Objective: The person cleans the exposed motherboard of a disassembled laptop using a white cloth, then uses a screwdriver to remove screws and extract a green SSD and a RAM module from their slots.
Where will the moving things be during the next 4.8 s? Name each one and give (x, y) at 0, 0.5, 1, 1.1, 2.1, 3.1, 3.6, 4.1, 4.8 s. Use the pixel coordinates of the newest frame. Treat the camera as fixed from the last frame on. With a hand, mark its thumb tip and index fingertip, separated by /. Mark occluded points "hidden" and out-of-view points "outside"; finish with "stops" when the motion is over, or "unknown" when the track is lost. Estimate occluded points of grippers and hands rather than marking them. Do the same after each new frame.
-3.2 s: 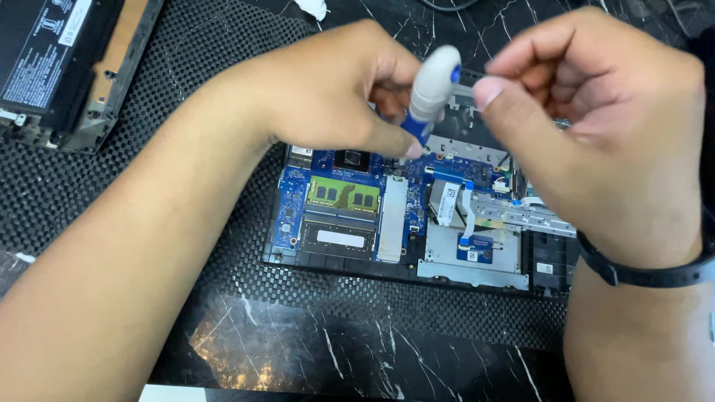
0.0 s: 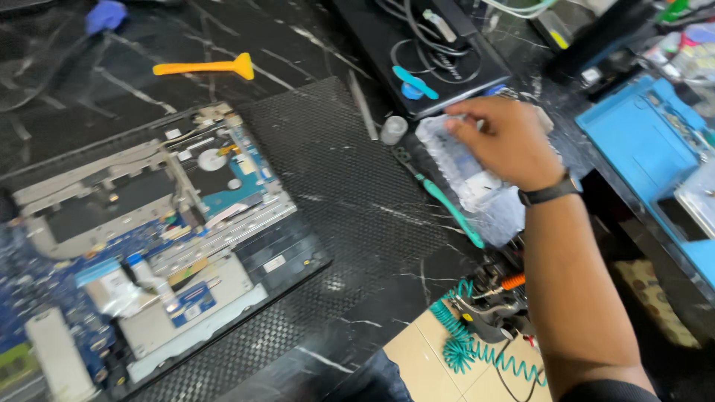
green M.2 SSD with grey thermal pad: (61, 357) (61, 357) (61, 357) (61, 357) (61, 357) (61, 357) (61, 357) (61, 357) (46, 368)
right hand: (450, 123)/(449, 113) (116, 286)/(125, 281) (50, 345)/(9, 326) (51, 350)/(16, 325) (6, 332)/(23, 330) (45, 305)/(32, 312) (36, 302)/(47, 313) (43, 299)/(52, 311) (53, 303)/(42, 337)

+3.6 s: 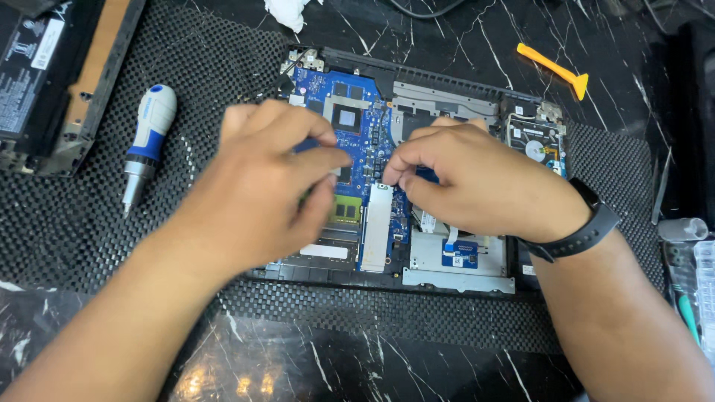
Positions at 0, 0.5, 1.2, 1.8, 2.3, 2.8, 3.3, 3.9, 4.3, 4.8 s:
left hand: (326, 181)/(348, 167) (355, 199)/(376, 185) (307, 165)/(335, 145) (304, 166)/(332, 147) (303, 170)/(328, 152) (302, 165)/(327, 150) (299, 165)/(324, 149) (297, 166)/(324, 147) stops
right hand: (407, 178)/(388, 188) (408, 179)/(390, 188) (410, 186)/(392, 207) (417, 179)/(378, 195) stops

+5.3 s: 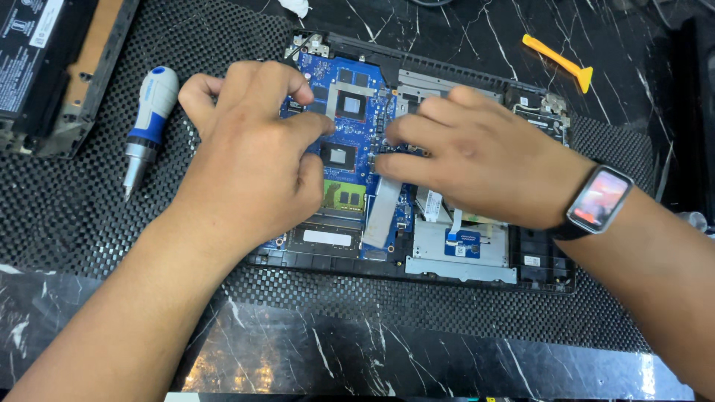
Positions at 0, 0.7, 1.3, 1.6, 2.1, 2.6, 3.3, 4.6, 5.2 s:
green M.2 SSD with grey thermal pad: (383, 209) (507, 252) (468, 263) (453, 248) (452, 239) (452, 248) (453, 256) (440, 234) (435, 231)
left hand: (299, 156)/(328, 135) (439, 257)/(466, 179) (463, 289)/(487, 236) (447, 270)/(460, 233) (437, 260)/(453, 209) (442, 278)/(460, 224) (443, 284)/(458, 240) (443, 267)/(445, 215) (446, 254)/(432, 230)
right hand: (421, 150)/(386, 165) (547, 286)/(503, 307) (507, 263)/(450, 286) (470, 302)/(472, 247) (476, 286)/(496, 254) (476, 288)/(558, 310) (480, 289)/(563, 315) (468, 288)/(529, 281) (463, 288)/(504, 279)

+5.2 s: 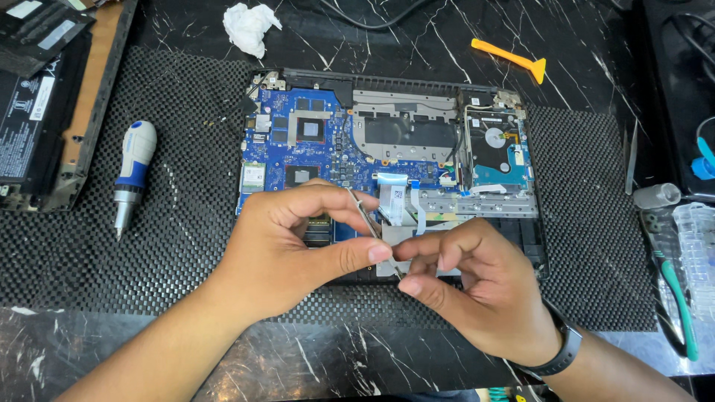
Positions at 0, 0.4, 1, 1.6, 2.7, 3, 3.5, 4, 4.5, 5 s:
green M.2 SSD with grey thermal pad: (375, 233) (377, 234) (383, 246) (402, 259) (402, 256) (402, 261) (402, 263) (401, 262) (400, 261) (370, 229)
left hand: (383, 253)/(368, 233) (379, 253)/(375, 216) (390, 269)/(387, 236) (415, 292)/(412, 264) (404, 289)/(415, 260) (403, 296)/(408, 274) (402, 296)/(405, 277) (403, 295)/(398, 288) (404, 294)/(389, 295) (370, 233)/(381, 219)
right hand: (412, 283)/(446, 270) (408, 288)/(443, 271) (413, 289)/(442, 259) (404, 283)/(414, 248) (404, 272)/(417, 250) (406, 277)/(412, 253) (404, 276)/(408, 253) (403, 273)/(405, 257) (403, 272)/(404, 252) (398, 283)/(399, 258)

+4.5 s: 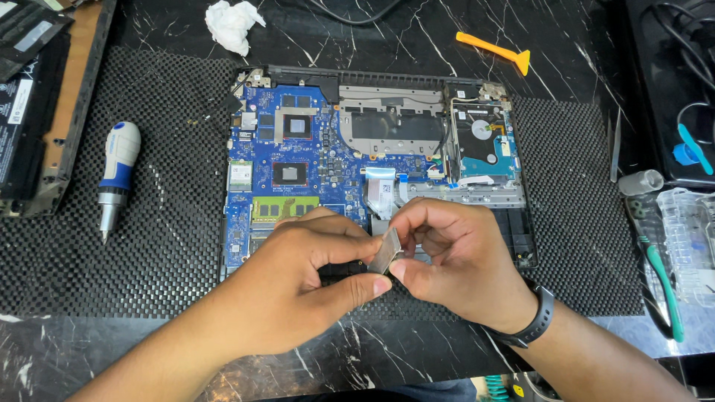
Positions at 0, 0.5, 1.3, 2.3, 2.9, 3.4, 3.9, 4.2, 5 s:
green M.2 SSD with grey thermal pad: (387, 252) (355, 222) (362, 224) (361, 225) (99, 115) outside outside outside outside
left hand: (391, 284)/(376, 286) (355, 225)/(366, 212) (366, 237)/(365, 233) (360, 232)/(360, 223) (116, 134)/(168, 70) outside/(12, 54) outside outside outside
right hand: (390, 263)/(392, 244) (386, 275)/(386, 250) (380, 275)/(409, 258) (380, 268)/(401, 255) (390, 246)/(381, 227) (67, 159)/(71, 132) (41, 115)/(36, 92) (29, 124)/(13, 101) (348, 57)/(322, 7)

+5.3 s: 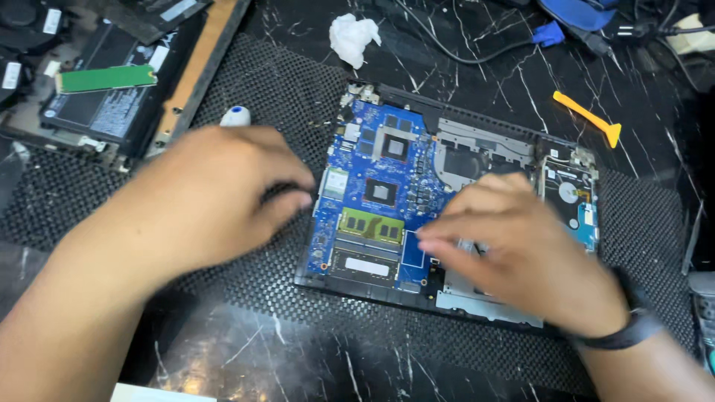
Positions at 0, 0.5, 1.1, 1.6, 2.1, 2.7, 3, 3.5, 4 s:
left hand: (300, 199)/(307, 186) (323, 291)/(333, 237) (324, 290)/(323, 256) (326, 265)/(327, 211) (326, 266)/(325, 205) (321, 272)/(327, 203) stops
right hand: (425, 253)/(422, 241) (373, 294)/(386, 264) (374, 288)/(382, 259) (405, 277)/(434, 272) (400, 279)/(443, 289) (402, 278)/(443, 284) (405, 276)/(448, 282) (403, 278)/(439, 286) (398, 280)/(439, 286)

